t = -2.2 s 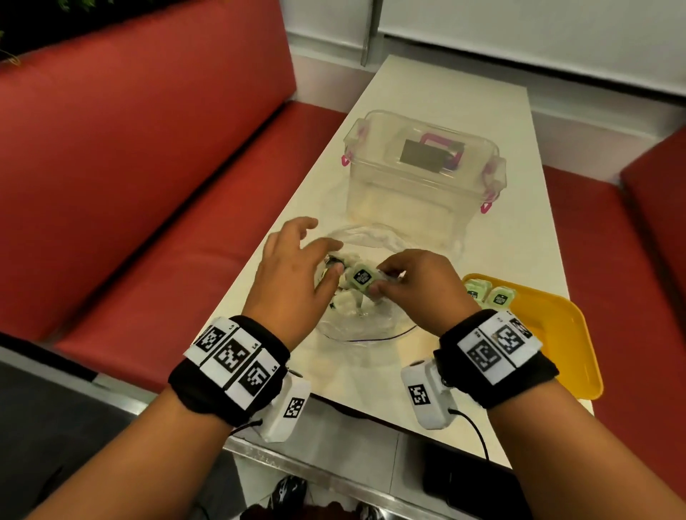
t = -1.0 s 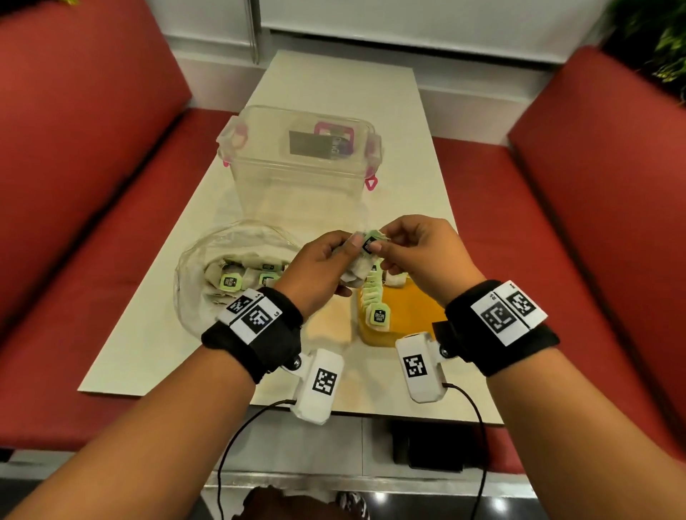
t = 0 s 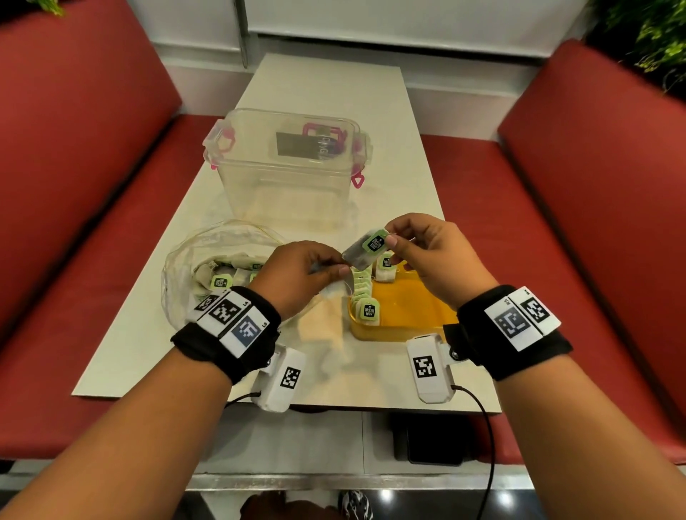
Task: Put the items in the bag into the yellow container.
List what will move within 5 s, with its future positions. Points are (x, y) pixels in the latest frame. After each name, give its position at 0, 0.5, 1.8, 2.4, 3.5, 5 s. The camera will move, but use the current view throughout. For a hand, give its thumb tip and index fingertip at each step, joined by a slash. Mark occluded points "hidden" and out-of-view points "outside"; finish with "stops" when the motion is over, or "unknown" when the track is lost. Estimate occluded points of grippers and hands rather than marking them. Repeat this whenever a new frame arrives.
green-tagged tea bag: (367, 248) (363, 252) (386, 264) (385, 271) hidden hidden
green-tagged tea bag: hidden hidden (344, 294) (341, 292) (353, 260) (384, 276)
left hand: (348, 268)/(352, 269) (351, 267)/(350, 259) (353, 272)/(349, 270) (349, 269)/(346, 268) (331, 252)/(344, 248) (330, 284)/(352, 266)
right hand: (386, 237)/(383, 237) (379, 241)/(376, 243) (395, 248)/(394, 248) (390, 253)/(390, 253) (357, 255)/(359, 254) (391, 261)/(391, 264)

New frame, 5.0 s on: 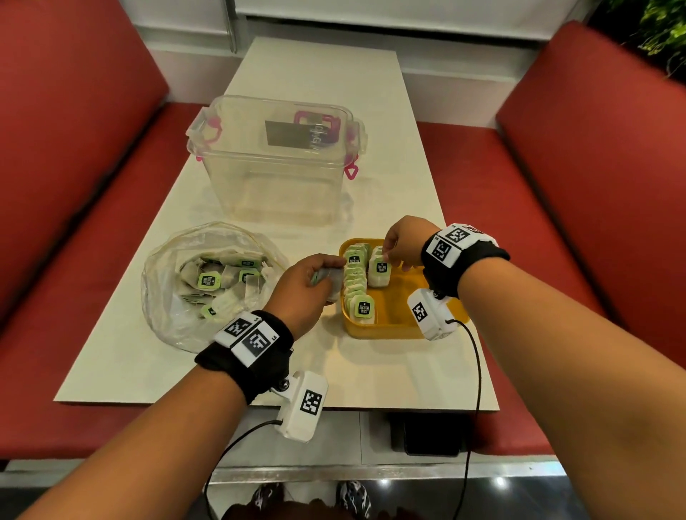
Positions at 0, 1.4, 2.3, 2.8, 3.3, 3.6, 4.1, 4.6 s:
green-tagged tea bag: (330, 282) (353, 265) (359, 257) (362, 257) (382, 277) stops
green-tagged tea bag: hidden (324, 277) (325, 263) (332, 266) (328, 268) (328, 270) (338, 276) (348, 265)
left hand: (323, 281)/(346, 262) (349, 262)/(346, 267) (347, 245)/(349, 243) (365, 249)/(356, 251) (349, 251)/(343, 246) (347, 255)/(342, 248) (335, 269)/(343, 250) (352, 266)/(337, 242)
right hand: (386, 256)/(386, 258) (357, 242)/(354, 248) (353, 234)/(357, 234) (362, 239)/(363, 238) (383, 263)/(386, 263) (381, 263)/(384, 263) (370, 249)/(379, 250) (355, 258)/(356, 256)

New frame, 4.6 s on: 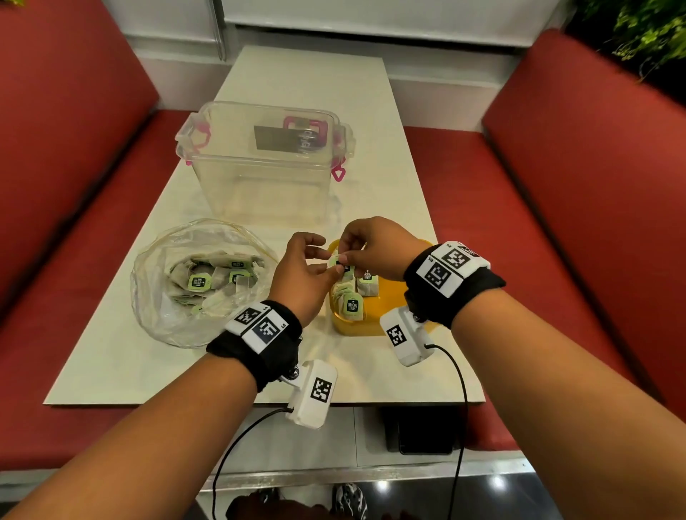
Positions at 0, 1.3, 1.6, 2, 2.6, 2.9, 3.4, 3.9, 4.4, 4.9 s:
green-tagged tea bag: (336, 263) (357, 257) (355, 243) (362, 249) (379, 284) (368, 281) stops
left hand: (339, 264)/(324, 241) (353, 269)/(348, 264) (353, 254)/(351, 261) (349, 260)/(343, 262) (334, 286)/(322, 270) (335, 287)/(326, 273) (337, 285)/(323, 269) (267, 233)/(275, 231) (174, 308)/(167, 264) (170, 333)/(168, 252)
right hand: (342, 257)/(343, 254) (364, 243)/(367, 243) (365, 231)/(368, 230) (371, 236)/(375, 235) (384, 274)/(381, 270) (375, 272)/(373, 264) (374, 268)/(375, 263) (296, 228)/(303, 235) (228, 282)/(215, 268) (216, 307)/(199, 305)

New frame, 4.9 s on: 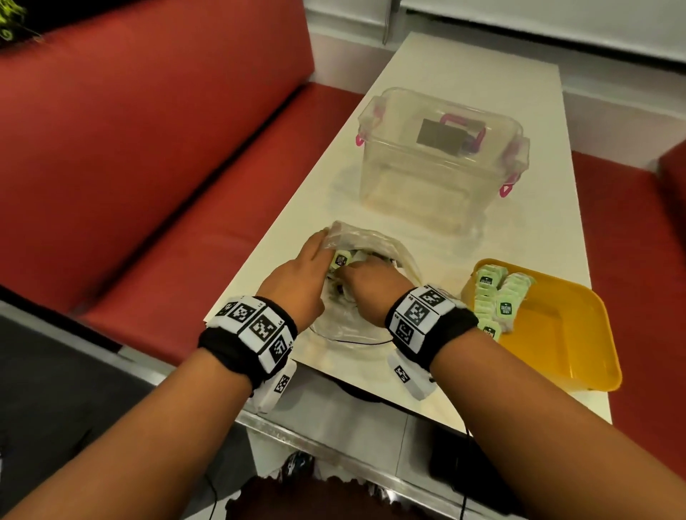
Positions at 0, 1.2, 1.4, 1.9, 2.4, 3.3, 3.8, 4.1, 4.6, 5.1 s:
green-tagged tea bag: hidden hidden hidden (520, 294) (529, 301) (545, 286) (545, 307) (549, 294) (538, 329) (493, 317)
green-tagged tea bag: hidden hidden hidden hidden (472, 280) (472, 282) (487, 308) (490, 292) (485, 294) (484, 293)
green-tagged tea bag: hidden (423, 221) (456, 237) (482, 256) (479, 252) (460, 246) (491, 263) (481, 258) (474, 261) (472, 261)
green-tagged tea bag: hidden hidden hidden hidden hidden (447, 268) (470, 285) (464, 279) (459, 282) (458, 282)
left hand: (314, 299)/(336, 226) (396, 185)/(415, 204) (444, 217)/(470, 244) (481, 266)/(491, 269) (490, 282)/(487, 242) (459, 275)/(468, 228) (490, 295)/(505, 252) (483, 287)/(488, 251) (473, 286)/(476, 253) (475, 285)/(474, 252)
right hand: (356, 289)/(339, 281) (412, 234)/(424, 231) (443, 247)/(455, 250) (496, 268)/(507, 260) (512, 268)/(525, 247) (524, 259)/(524, 268) (511, 283)/(515, 270) (530, 279)/(529, 272) (531, 323)/(527, 315) (493, 330)/(496, 299)

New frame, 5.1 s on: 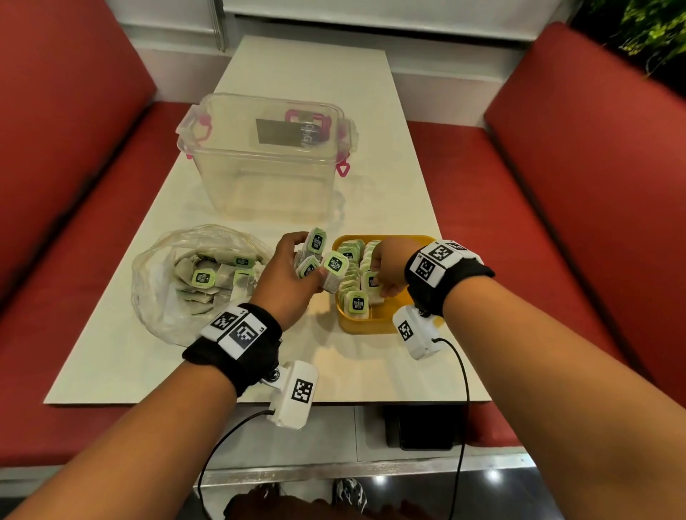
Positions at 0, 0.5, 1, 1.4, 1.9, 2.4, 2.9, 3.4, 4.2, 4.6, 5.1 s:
green-tagged tea bag: (333, 269) (343, 264) (353, 255) (349, 252) (354, 250) (382, 295) (376, 303) (375, 297) (373, 288) stops
green-tagged tea bag: (314, 243) (322, 239) (310, 227) (328, 244) (340, 238) (318, 255) (319, 258) (319, 259) (319, 259) (320, 259) (335, 239)
green-tagged tea bag: (308, 267) (315, 262) (318, 265) (320, 267) (327, 264) (321, 280) (323, 284) (322, 285) (323, 285) (323, 286) (324, 266)
left hand: (324, 264)/(312, 235) (335, 258)/(320, 229) (313, 236)/(311, 192) (345, 269)/(346, 259) (351, 259)/(355, 260) (346, 283)/(330, 261) (346, 284)/(332, 268) (346, 284)/(333, 270) (346, 284)/(333, 272) (345, 284)/(333, 272) (337, 256)/(347, 255)
right hand: (379, 296)/(379, 268) (350, 244)/(356, 254) (359, 242)/(358, 240) (353, 236)/(349, 235) (359, 240)/(360, 240) (386, 282)/(384, 282) (381, 300)/(377, 294) (373, 281)/(376, 283) (374, 287)/(383, 285) (389, 262)/(391, 270) (360, 219)/(362, 234)

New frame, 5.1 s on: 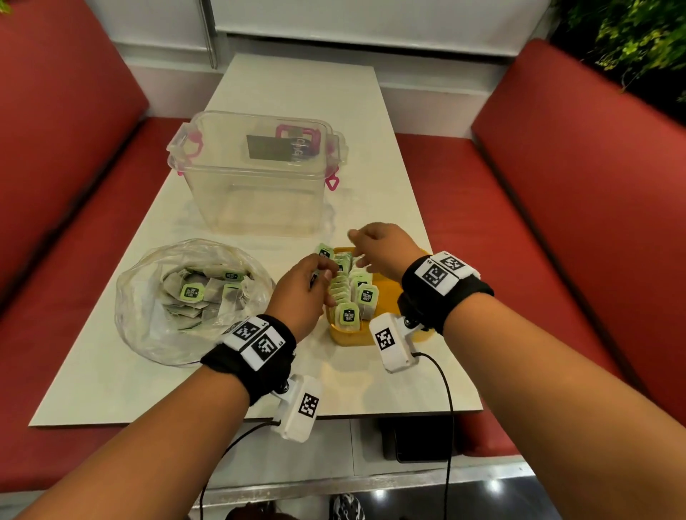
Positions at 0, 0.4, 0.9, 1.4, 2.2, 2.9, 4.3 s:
green-tagged tea bag: (324, 253) (330, 253) (342, 258) (366, 272) (364, 300) (367, 309) (367, 309)
green-tagged tea bag: (314, 280) (306, 269) (318, 276) (323, 280) (314, 288) (319, 287) (333, 269)
left hand: (326, 269)/(336, 268) (321, 265)/(309, 238) (340, 273)/(339, 270) (350, 275)/(336, 264) (335, 281)/(327, 274) (322, 287)/(305, 251) (328, 270)/(331, 279)
right hand: (349, 232)/(351, 247) (349, 242)/(346, 245) (358, 237)/(352, 239) (380, 250)/(375, 255) (367, 293)/(374, 279) (360, 264)/(362, 267) (332, 253)/(353, 268)

